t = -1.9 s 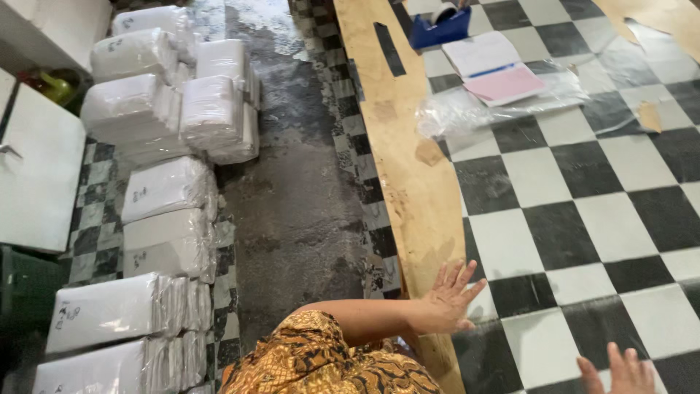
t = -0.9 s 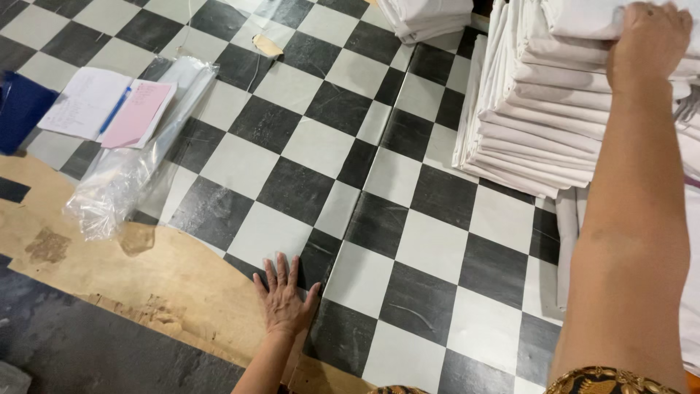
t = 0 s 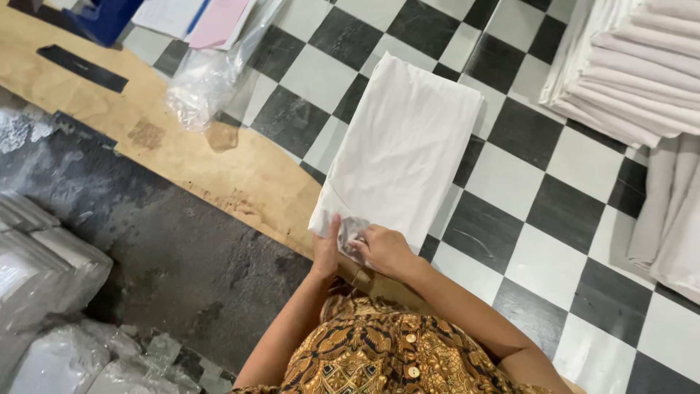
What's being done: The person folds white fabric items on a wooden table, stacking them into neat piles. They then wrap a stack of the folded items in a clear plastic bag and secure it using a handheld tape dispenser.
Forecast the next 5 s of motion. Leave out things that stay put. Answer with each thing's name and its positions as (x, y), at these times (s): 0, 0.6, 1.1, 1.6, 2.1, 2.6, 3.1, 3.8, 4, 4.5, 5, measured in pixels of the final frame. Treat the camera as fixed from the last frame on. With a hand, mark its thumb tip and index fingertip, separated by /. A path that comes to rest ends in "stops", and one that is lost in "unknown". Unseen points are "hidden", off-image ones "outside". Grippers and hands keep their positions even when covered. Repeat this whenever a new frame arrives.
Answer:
folded white fabric: (398, 151) (384, 176) (357, 153) stops
folded off-white fabric: hidden hidden hidden outside (597, 83) (465, 202) (437, 229) stops
folded white fabric: hidden hidden hidden hidden hidden hidden hidden outside (608, 96) (453, 204) (398, 181)
left hand: (330, 218)/(334, 207) (319, 227)/(310, 222) (289, 208)/(245, 210) (347, 209)/(310, 192) (408, 225)/(426, 202) (398, 260)/(393, 258) (377, 284)/(385, 306) (398, 256)/(408, 250) (400, 259)/(421, 225) (416, 265)/(413, 259) (347, 259)/(342, 239)
right hand: (351, 240)/(356, 219) (420, 130)/(439, 107) (554, 26)/outside outside (507, 187)/(506, 165) (485, 246)/(507, 231) (683, 65)/outside (694, 71)/(699, 73) (519, 199)/(519, 175) (489, 241)/(472, 252) (476, 135)/(477, 118)

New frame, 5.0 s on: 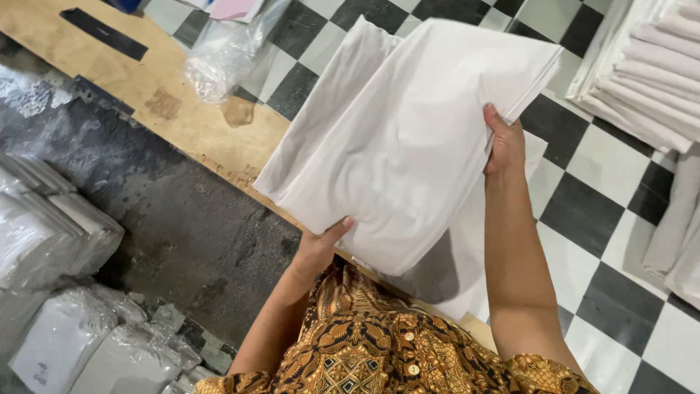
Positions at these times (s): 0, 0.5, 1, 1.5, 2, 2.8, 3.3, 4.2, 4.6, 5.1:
folded white fabric: (407, 142) (363, 138) (350, 135) (341, 112) (341, 112) (341, 112) (341, 112) hidden hidden hidden
folded white fabric: hidden hidden hidden hidden outside (465, 157) (432, 124) (347, 96) stops
folded off-white fabric: hidden hidden hidden hidden hidden hidden hidden outside outside (450, 158)
left hand: (349, 219)/(345, 202) (311, 215)/(295, 204) (302, 219)/(286, 212) (287, 210)/(260, 199) (320, 189)/(295, 171) (414, 221)/(413, 217) (369, 229)/(369, 214) (250, 188)/(223, 184) (354, 166)/(347, 147) (392, 217)/(392, 216)
right hand: (486, 109)/(488, 94) (427, 102)/(427, 92) (431, 101)/(432, 95) outside outside (483, 204)/(471, 211) (517, 91)/(516, 71) outside outside (437, 251)/(442, 259)

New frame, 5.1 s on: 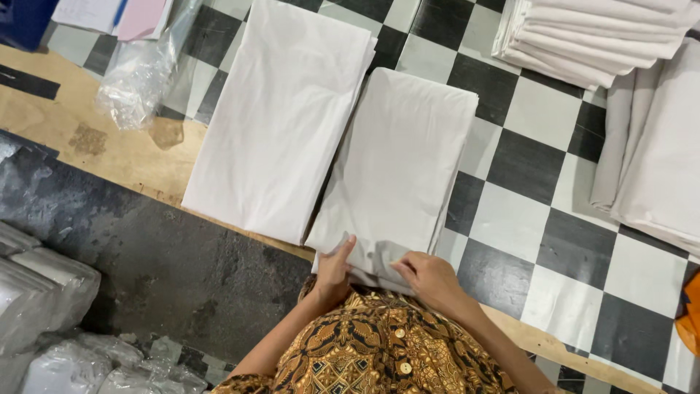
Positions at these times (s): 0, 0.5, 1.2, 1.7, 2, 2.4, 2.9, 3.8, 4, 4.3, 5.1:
folded off-white fabric: (396, 170) (396, 179) (416, 192) (394, 197) (394, 197) (394, 197) (394, 197) (394, 197) (394, 197) (394, 197) hidden
folded white fabric: hidden hidden hidden outside outside (487, 113) (415, 202) (252, 131) stops
folded off-white fabric: hidden hidden hidden hidden hidden hidden hidden outside outside outside (409, 179)
left hand: (348, 239)/(352, 234) (363, 239)/(358, 226) (361, 251)/(360, 255) (337, 250)/(350, 262) (353, 235)/(367, 237) (371, 230)/(400, 219) (383, 265)/(380, 245) (224, 226)/(211, 225) (203, 246)/(168, 251) (198, 247)/(160, 244) (363, 244)/(368, 245)
right hand: (398, 266)/(406, 270) (447, 155)/(444, 149) (467, 173)/(474, 167) outside outside (433, 233)/(437, 211) (491, 189)/(469, 184) (335, 91)/(336, 90) (448, 29)/(454, 11) (635, 9)/outside (411, 259)/(422, 283)

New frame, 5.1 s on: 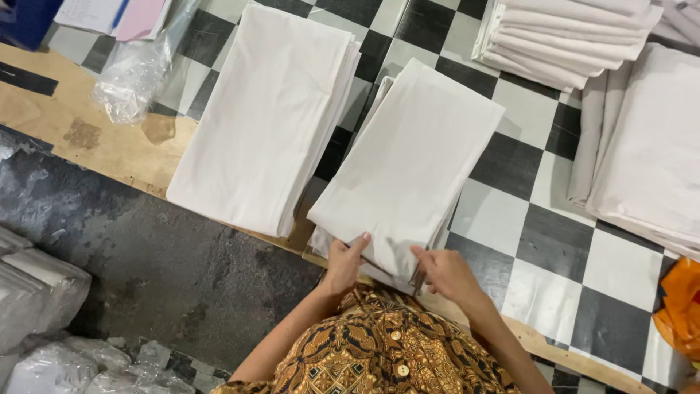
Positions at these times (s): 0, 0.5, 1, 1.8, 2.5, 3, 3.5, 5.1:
folded off-white fabric: (410, 166) (422, 173) (359, 227) stops
folded bright white fabric: hidden hidden outside (518, 41) (408, 181) (268, 139) (258, 162) (152, 140)
left hand: (366, 233)/(371, 235) (378, 246)/(377, 244) (356, 264)/(362, 281) (381, 223)/(394, 201) (374, 239)/(373, 226) (230, 256)/(227, 236) (257, 221)/(264, 222) (345, 220)/(316, 186)
right hand: (413, 248)/(425, 272) (468, 138)/(475, 125) (568, 54)/(577, 45) (480, 149)/(484, 133) (496, 168)/(472, 165) (364, 64)/(345, 49) (292, 92)/(287, 102) (401, 36)/(404, 7)

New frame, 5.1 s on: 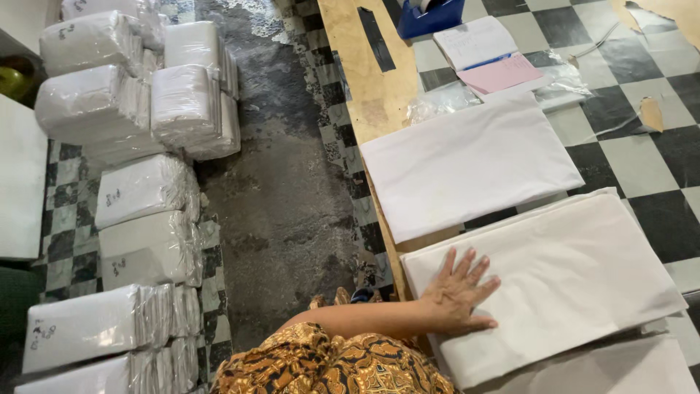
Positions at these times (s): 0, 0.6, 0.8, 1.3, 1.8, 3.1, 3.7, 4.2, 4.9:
folded white fabric with dark speck: outside outside outside outside (614, 387) outside outside hidden hidden
folded off-white fabric: hidden hidden hidden outside outside outside (596, 362) (608, 352) (601, 387)
left hand: (493, 321)/(495, 275) (469, 304)/(473, 267) (466, 303)/(474, 269) (499, 341)/(499, 347) (509, 379)/(506, 368) (470, 353)/(474, 348) (514, 370)/(510, 362) (494, 372)/(486, 369) (446, 343)/(452, 374)
right hand: (658, 260)/(688, 249) outside outside outside (629, 393)/(608, 374) outside outside (653, 366)/(657, 357) outside

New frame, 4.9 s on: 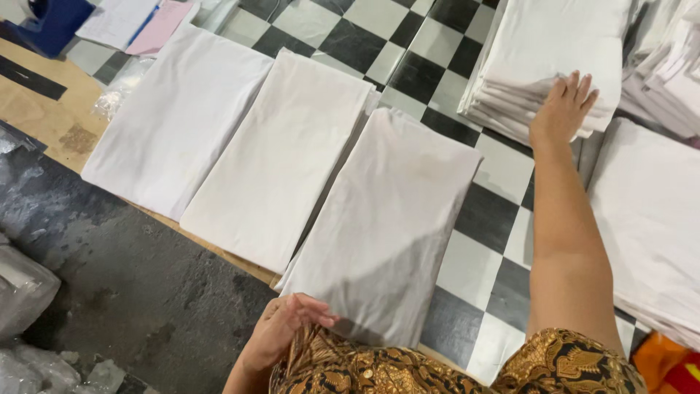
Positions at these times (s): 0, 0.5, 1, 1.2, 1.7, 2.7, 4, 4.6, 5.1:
folded white fabric: (558, 44) (517, 28) (411, 179) (407, 180) (410, 164) (365, 245) (379, 208) stops
folded white fabric: hidden (527, 64) (527, 64) (527, 64) (527, 64) (527, 64) (527, 64) (566, 25) (452, 125)
left hand: (297, 295)/(325, 307) (337, 237)/(357, 221) (380, 219)/(381, 210) (392, 221)/(395, 216) (353, 279)/(358, 273) (340, 337)/(346, 318) (373, 277)/(358, 235) (375, 270)/(357, 225) (399, 183)/(400, 181)
right hand: (553, 101)/(560, 81) (509, 84)/(512, 87) (451, 236)/(435, 245) (486, 173)/(462, 167) (498, 123)/(485, 111) (405, 173)/(407, 175) (429, 145)/(453, 127) (575, 76)/(574, 74) (443, 201)/(451, 188)

